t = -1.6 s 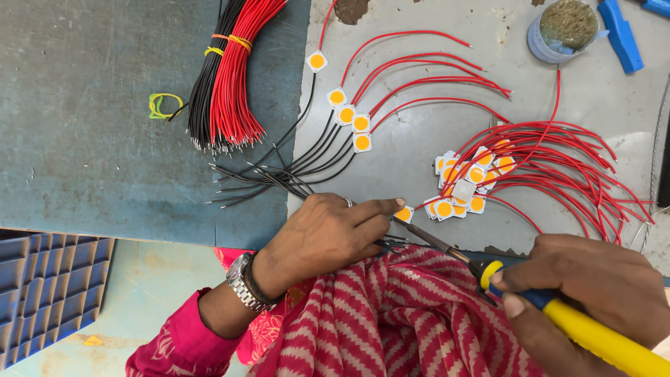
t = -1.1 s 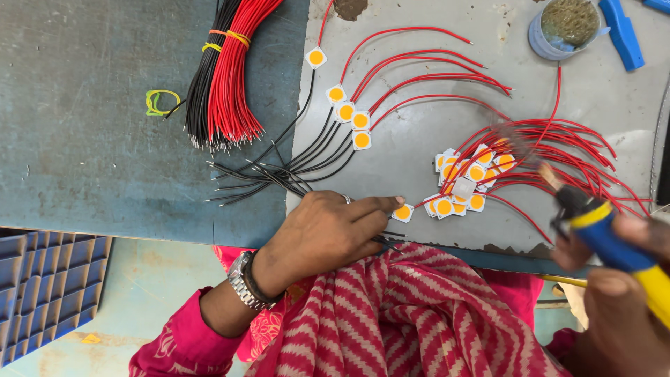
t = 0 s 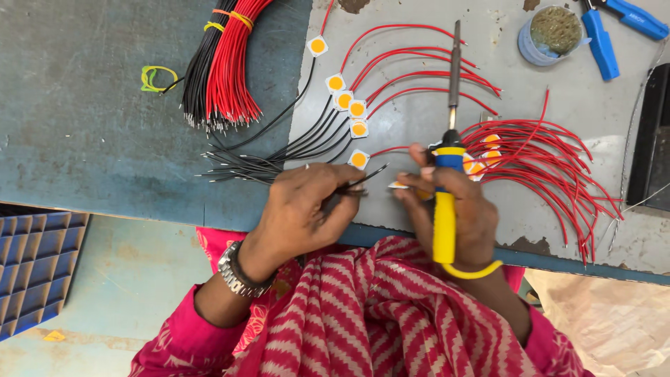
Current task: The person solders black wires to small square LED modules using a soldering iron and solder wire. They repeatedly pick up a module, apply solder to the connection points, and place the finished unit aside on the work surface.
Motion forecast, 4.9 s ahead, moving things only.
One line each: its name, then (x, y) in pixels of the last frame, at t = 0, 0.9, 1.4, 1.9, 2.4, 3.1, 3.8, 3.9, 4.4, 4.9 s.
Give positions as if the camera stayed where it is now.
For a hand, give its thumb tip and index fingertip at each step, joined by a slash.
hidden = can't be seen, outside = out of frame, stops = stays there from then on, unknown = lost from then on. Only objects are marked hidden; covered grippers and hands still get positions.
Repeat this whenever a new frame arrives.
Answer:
yellow and blue soldering iron: (449, 162) (450, 179) (624, 221) (531, 256) (514, 251) (517, 264) (499, 273) (499, 271) (547, 191) (491, 177)
square LED module with red lead: (399, 185) (390, 198) (391, 197) (392, 196) (393, 196) (393, 196) (393, 197) (393, 197) (389, 199) (387, 157)
small bunch of black wires: (361, 180) (364, 227) (370, 225) (371, 224) (374, 226) (375, 225) (380, 224) (380, 224) (372, 227) (344, 165)
left hand: (353, 195)/(358, 175) (363, 223)/(371, 199) (365, 224)/(377, 193) (367, 226)/(376, 194) (367, 226)/(372, 198) (366, 223)/(370, 200) (369, 225)/(371, 203) (369, 226)/(370, 203) (366, 229)/(367, 206) (352, 172)/(349, 157)
right hand: (397, 191)/(431, 169) (410, 209)/(433, 192) (620, 260)/(631, 251) (554, 263)/(561, 243) (528, 249)/(537, 239) (527, 268)/(526, 256) (498, 286)/(489, 269) (499, 283)/(494, 267) (540, 241)/(538, 212) (438, 202)/(470, 191)

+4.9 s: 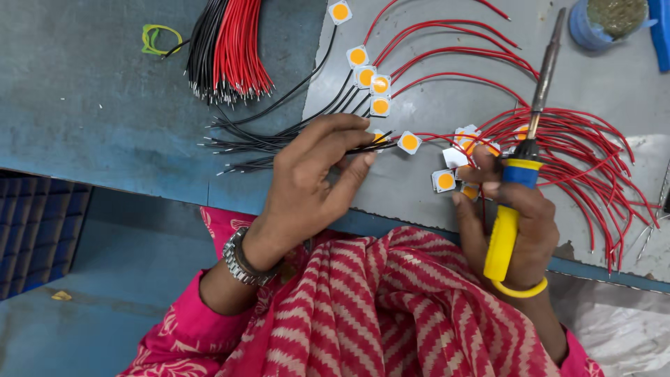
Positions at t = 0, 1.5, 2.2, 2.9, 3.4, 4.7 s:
yellow and blue soldering iron: (521, 173) (539, 185) (565, 251) (538, 248) (531, 251) outside
square LED module with red lead: (444, 181) (405, 173) (403, 173) (403, 173) (403, 173) (396, 172)
small bunch of black wires: (361, 150) (287, 186) (283, 183) (288, 187) (289, 188) (368, 196)
left hand: (369, 158)/(368, 141) (386, 200)/(388, 179) (390, 193)/(387, 179) (397, 197)/(395, 164) (398, 199)/(396, 166) (376, 188)/(366, 194)
right hand: (457, 196)/(496, 187) (507, 218)/(521, 204) (588, 256)/(588, 241) (532, 249)/(535, 229) (524, 252)/(526, 231) outside

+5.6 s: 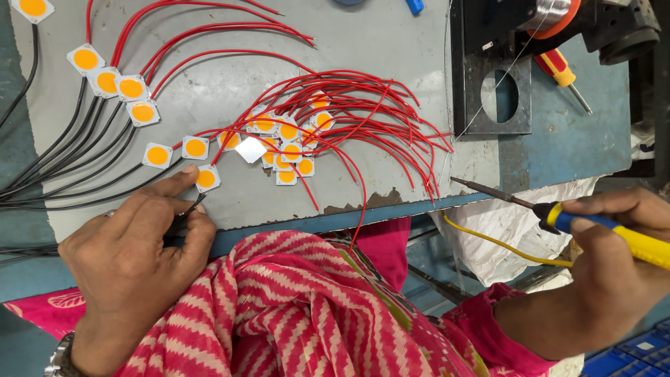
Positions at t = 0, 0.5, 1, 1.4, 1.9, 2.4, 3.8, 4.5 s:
yellow and blue soldering iron: (571, 220) (563, 228) (562, 230) (563, 229) (641, 210) (524, 175) (342, 212) (341, 213)
square LED module with red lead: (206, 178) (206, 178) (206, 178) (207, 177) (212, 177) (212, 191) stops
small bunch of black wires: (182, 218) (182, 218) (182, 219) (183, 217) (183, 218) (34, 240) (40, 238) (40, 239)
left hand: (193, 203)/(178, 213) (191, 203)/(178, 212) (192, 203)/(180, 215) (191, 203)/(178, 214) (193, 204)/(181, 209) (185, 231)/(180, 199) (186, 224)/(173, 207) (186, 224)/(170, 208)
right hand: (584, 232)/(584, 221) (569, 242)/(568, 225) (569, 244)/(567, 226) (569, 237)/(571, 224) outside/(644, 209) (560, 178)/(524, 174) (338, 224)/(338, 194) (335, 226)/(336, 196)

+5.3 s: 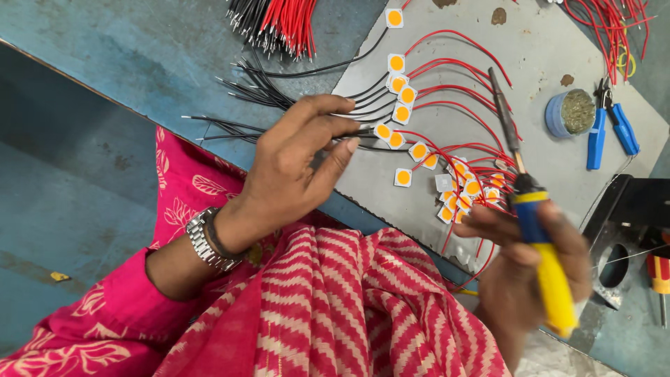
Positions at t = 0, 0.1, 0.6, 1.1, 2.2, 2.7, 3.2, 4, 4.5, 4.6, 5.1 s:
yellow and blue soldering iron: (531, 209) (506, 198) (452, 180) (449, 182) (549, 286) (509, 274) (497, 286) (498, 282) (508, 286) (514, 282) (505, 276)
square LED module with red lead: (383, 132) (384, 133) (369, 151) stops
square LED module with red lead: (403, 178) (403, 178) (403, 178) (395, 192) stops
small bunch of black wires: (251, 134) (250, 134) (273, 152) (281, 151) (285, 154) stops
left hand: (353, 146)/(352, 125) (354, 141)/(353, 126) (359, 203)/(369, 185) (366, 206)/(367, 191) (370, 199)/(377, 186) stops
right hand: (529, 244)/(546, 215) (493, 228)/(507, 202) (401, 203)/(431, 186) (400, 199)/(435, 185) (577, 299)/(561, 288) (517, 277)/(520, 264) (481, 274)/(493, 267) (484, 271)/(488, 259) (498, 274)/(506, 260) (507, 273)/(512, 259) (495, 272)/(503, 254)

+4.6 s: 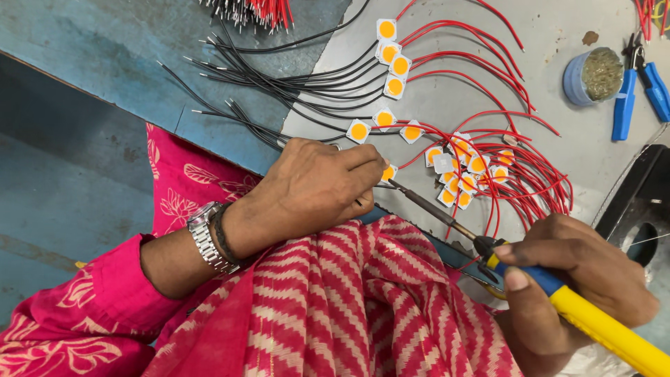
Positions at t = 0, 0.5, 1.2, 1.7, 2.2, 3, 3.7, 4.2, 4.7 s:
yellow and blue soldering iron: (520, 270) (510, 264) (531, 269) (579, 199) (501, 137) (457, 152) (467, 162) (464, 167) (462, 172)
square LED module with red lead: (388, 173) (389, 172) (387, 174) (359, 130) (394, 142) stops
square LED module with red lead: (433, 156) (433, 156) (433, 156) (433, 156) (433, 157) (400, 188) stops
small bunch of black wires: (270, 139) (270, 139) (269, 139) (325, 133) (249, 135) (343, 159) (361, 165) (347, 192) (273, 158)
left hand: (365, 188)/(372, 173) (365, 188)/(370, 173) (363, 188)/(371, 173) (348, 132)/(340, 121) (363, 136)/(364, 120) (366, 168)/(365, 155) (371, 175)/(372, 166) (367, 199)/(371, 191) (369, 209)/(377, 194)
right hand: (512, 260)/(519, 245) (498, 259)/(509, 239) (531, 268)/(538, 249) (550, 231)/(584, 209) (437, 165)/(481, 147) (404, 180)/(438, 164) (401, 193)/(451, 174) (400, 197)/(447, 176) (401, 201)/(444, 183)

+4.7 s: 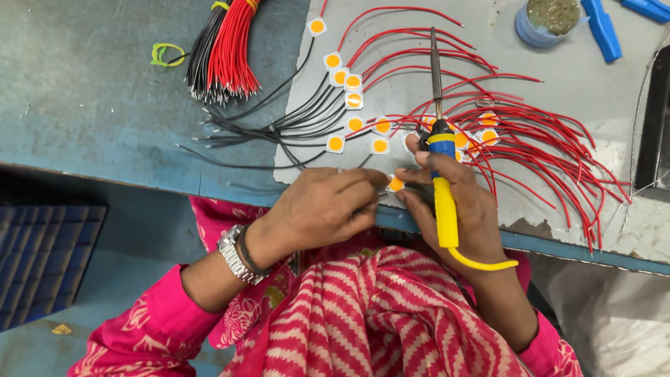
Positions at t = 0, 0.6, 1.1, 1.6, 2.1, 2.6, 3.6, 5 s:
yellow and blue soldering iron: (442, 147) (579, 206) (534, 239) (516, 241) (516, 240) (516, 241) (515, 242) (607, 15)
square LED module with red lead: (395, 184) (395, 184) (396, 183) (396, 184) (397, 183) (398, 184) (398, 184) (350, 115)
small bunch of black wires: (274, 191) (371, 211) (377, 211) (379, 210) (381, 209) (383, 206) (284, 191) (294, 167)
left hand: (373, 210)/(373, 193) (376, 214)/(374, 194) (377, 209)/(382, 186) (378, 207)/(388, 179) (377, 206)/(386, 181) (379, 205)/(383, 184) (380, 208)/(384, 184) (332, 147)/(324, 142)
right hand: (402, 194)/(425, 162) (593, 242)/(599, 197) (541, 244)/(549, 241) (511, 241)/(518, 231) (510, 244)/(514, 225) (512, 257)/(513, 231) (507, 245)/(505, 225) (627, 232)/(648, 196)

